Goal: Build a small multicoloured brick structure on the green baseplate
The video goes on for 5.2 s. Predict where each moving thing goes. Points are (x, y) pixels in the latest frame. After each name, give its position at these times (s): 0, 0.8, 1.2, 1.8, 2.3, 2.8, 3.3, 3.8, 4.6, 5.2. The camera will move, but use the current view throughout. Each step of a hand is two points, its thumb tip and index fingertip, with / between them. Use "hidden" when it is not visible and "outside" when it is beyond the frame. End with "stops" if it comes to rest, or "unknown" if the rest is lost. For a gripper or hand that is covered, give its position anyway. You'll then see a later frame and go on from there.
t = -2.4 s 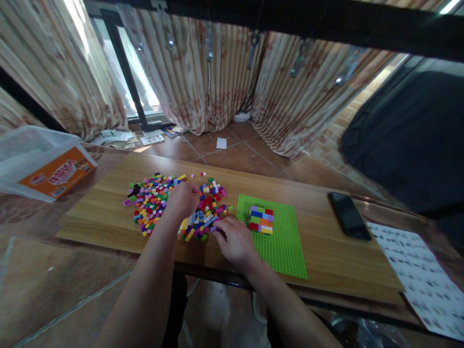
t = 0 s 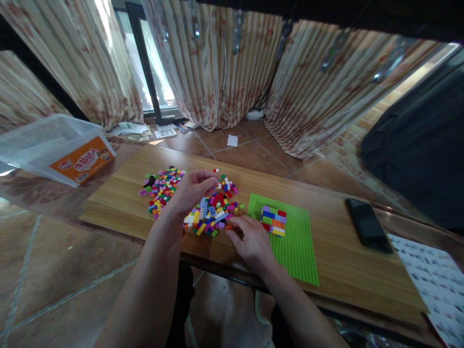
small blue brick: hidden hidden hidden hidden (255, 201) (276, 215) (290, 224) (284, 222) stops
left hand: (220, 180)/(219, 181) (196, 177)/(198, 177) (205, 186)/(210, 188) (213, 193)/(213, 193) (254, 202)/(254, 200) (278, 219)/(279, 215) (266, 210)/(266, 210) (265, 213)/(264, 215) (266, 214)/(265, 217) (264, 215)/(264, 220)
right hand: (228, 230)/(227, 225) (222, 221)/(218, 217) (226, 217)/(221, 215) (307, 198)/(301, 195) (281, 209)/(277, 202) (274, 221)/(272, 216) (291, 228)/(286, 223) (286, 227)/(280, 221) stops

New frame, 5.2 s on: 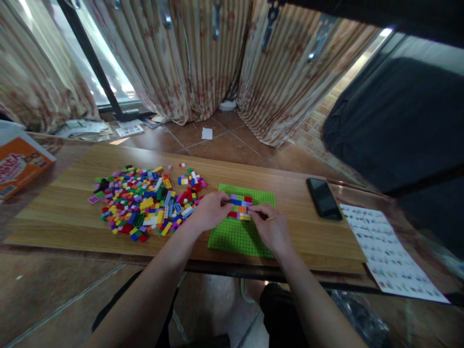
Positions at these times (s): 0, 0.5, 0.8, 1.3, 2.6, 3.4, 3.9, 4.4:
left hand: (231, 206)/(232, 210) (225, 200)/(227, 205) (200, 186)/(202, 190) (183, 174)/(187, 167) (180, 196)/(190, 195) (136, 170)/(143, 166) (167, 183)/(164, 176) (138, 178)/(143, 177)
right hand: (251, 211)/(247, 213) (250, 212)/(246, 214) (252, 210)/(248, 209) (248, 210)/(245, 211) (249, 210)/(244, 211) (242, 212)/(239, 212) (232, 213)/(231, 212) (232, 214)/(231, 212)

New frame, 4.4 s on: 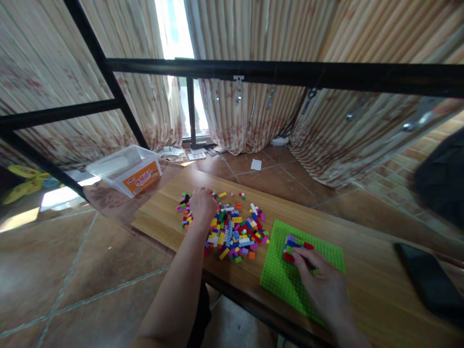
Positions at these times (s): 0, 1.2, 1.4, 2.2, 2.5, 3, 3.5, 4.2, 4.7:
tiny white brick: hidden hidden hidden (293, 245) (290, 247) (270, 252) (264, 253) stops
small blue brick: hidden hidden hidden hidden hidden hidden (279, 232) (322, 257) (311, 255)
left hand: (212, 197)/(214, 197) (213, 197)/(212, 197) (230, 200)/(229, 204) (300, 245)/(296, 241) (299, 248)/(293, 246) (272, 221)/(269, 218) (281, 235)/(281, 229) (289, 242)/(291, 242) (289, 246)/(291, 247)
right hand: (294, 255)/(291, 252) (297, 253)/(291, 252) (297, 253)/(290, 252) (300, 250)/(293, 246) (294, 250)/(287, 248) (275, 254)/(269, 253) (289, 249)/(285, 237) (327, 261)/(320, 257) (314, 260)/(309, 253)

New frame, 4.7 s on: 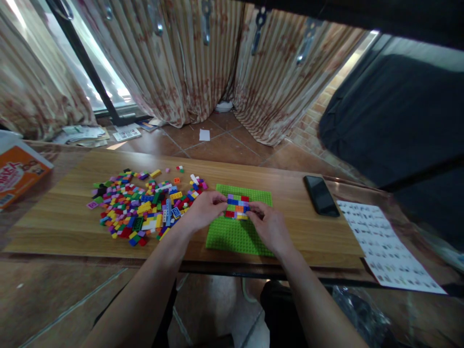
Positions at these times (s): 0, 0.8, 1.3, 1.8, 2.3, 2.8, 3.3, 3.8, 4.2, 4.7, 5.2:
light blue brick: hidden hidden hidden hidden hidden hidden hidden hidden hidden (189, 203) (204, 204)
left hand: (227, 206)/(229, 208) (227, 207)/(228, 210) (227, 209)/(227, 210) (231, 211)/(235, 210) (174, 172)/(173, 171) (139, 171)/(139, 168) (128, 171)/(130, 169) (118, 169)/(118, 170) (134, 173)/(135, 174) (185, 200)/(188, 200) (203, 206)/(206, 203)
right hand: (248, 211)/(245, 207) (248, 208)/(247, 205) (244, 208)/(248, 207) (260, 194)/(260, 198) (206, 222)/(199, 221) (170, 233)/(166, 225) (170, 221)/(160, 211) (173, 213)/(163, 214) (180, 208)/(168, 208) (193, 202)/(192, 203) (207, 199)/(206, 201)

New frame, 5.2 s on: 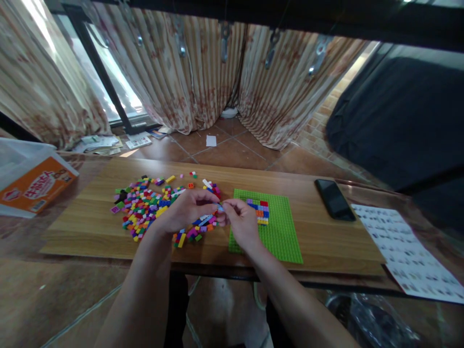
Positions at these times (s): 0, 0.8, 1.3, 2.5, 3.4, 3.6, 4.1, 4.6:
light blue brick: (220, 208) (207, 206) hidden hidden (244, 216) (248, 218) stops
left hand: (221, 209)/(222, 207) (209, 211)/(212, 194) (188, 206)/(191, 198) (175, 186)/(176, 183) (245, 219)/(248, 220) (249, 222)/(254, 223) (251, 220)/(254, 218) (246, 220)/(252, 215)
right hand: (223, 204)/(222, 205) (208, 209)/(206, 210) (206, 212)/(202, 207) (197, 213)/(191, 208) (277, 193)/(275, 193) (285, 192)/(282, 192) (277, 195)/(274, 193) (264, 202)/(267, 193)

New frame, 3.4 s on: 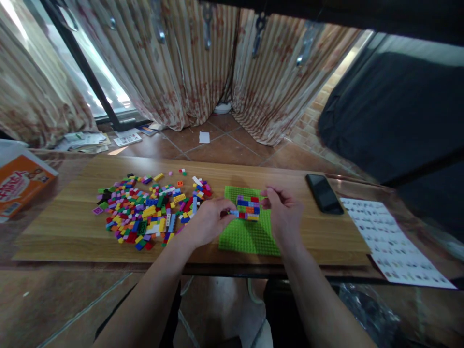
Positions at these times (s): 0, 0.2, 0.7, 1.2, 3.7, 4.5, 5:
left hand: (234, 216)/(238, 217) (239, 219)/(244, 220) (241, 217)/(245, 215) (236, 217)/(243, 212) (215, 182)/(225, 182) (202, 196)/(211, 199) (207, 198)/(216, 200)
right hand: (266, 189)/(264, 189) (274, 188)/(272, 188) (266, 191)/(264, 189) (254, 199)/(258, 189) unknown

